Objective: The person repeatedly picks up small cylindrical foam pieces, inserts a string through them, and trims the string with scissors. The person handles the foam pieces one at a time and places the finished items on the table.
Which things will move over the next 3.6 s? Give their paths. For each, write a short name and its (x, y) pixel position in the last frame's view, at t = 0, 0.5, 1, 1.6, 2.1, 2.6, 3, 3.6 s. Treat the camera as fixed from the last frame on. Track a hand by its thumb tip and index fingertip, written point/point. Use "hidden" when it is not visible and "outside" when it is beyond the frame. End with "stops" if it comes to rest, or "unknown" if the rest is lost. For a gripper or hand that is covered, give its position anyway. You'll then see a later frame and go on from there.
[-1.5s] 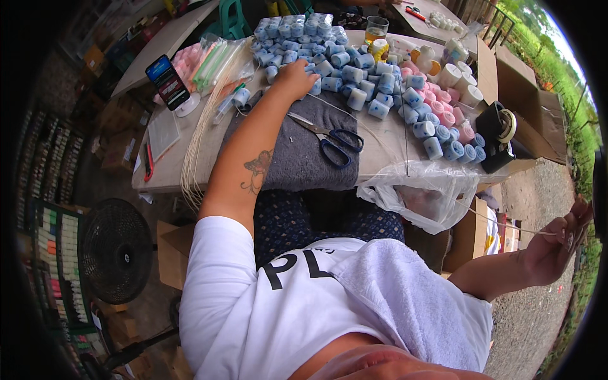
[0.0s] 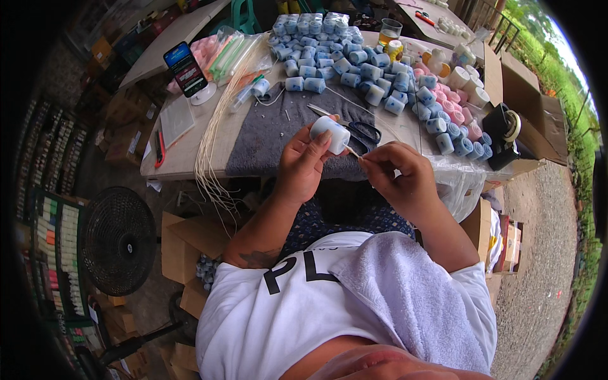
blue and white foam cylinder: (330, 134) (330, 130) (349, 139) (398, 142) (288, 74) (316, 100) stops
blue and white foam cylinder: (374, 95) (374, 95) (374, 95) (374, 95) (374, 95) (378, 90) (381, 92) (338, 144)
long white string: (354, 153) (360, 147) (325, 123) (358, 97) (437, 111) (445, 158) (420, 146) (374, 147)
left hand: (321, 135)/(333, 118) (326, 135)/(328, 113) (354, 151)/(347, 115) (395, 157)/(399, 119) (291, 83)/(290, 61) (372, 100)/(371, 79) (377, 104)/(376, 80) (337, 156)/(345, 125)
right hand: (365, 167)/(369, 162) (367, 167)/(371, 158) (372, 160)/(372, 147) (411, 149)/(413, 137) (591, 226)/(576, 235) (537, 169)/(533, 142) (454, 154)/(454, 147) (397, 158)/(402, 150)

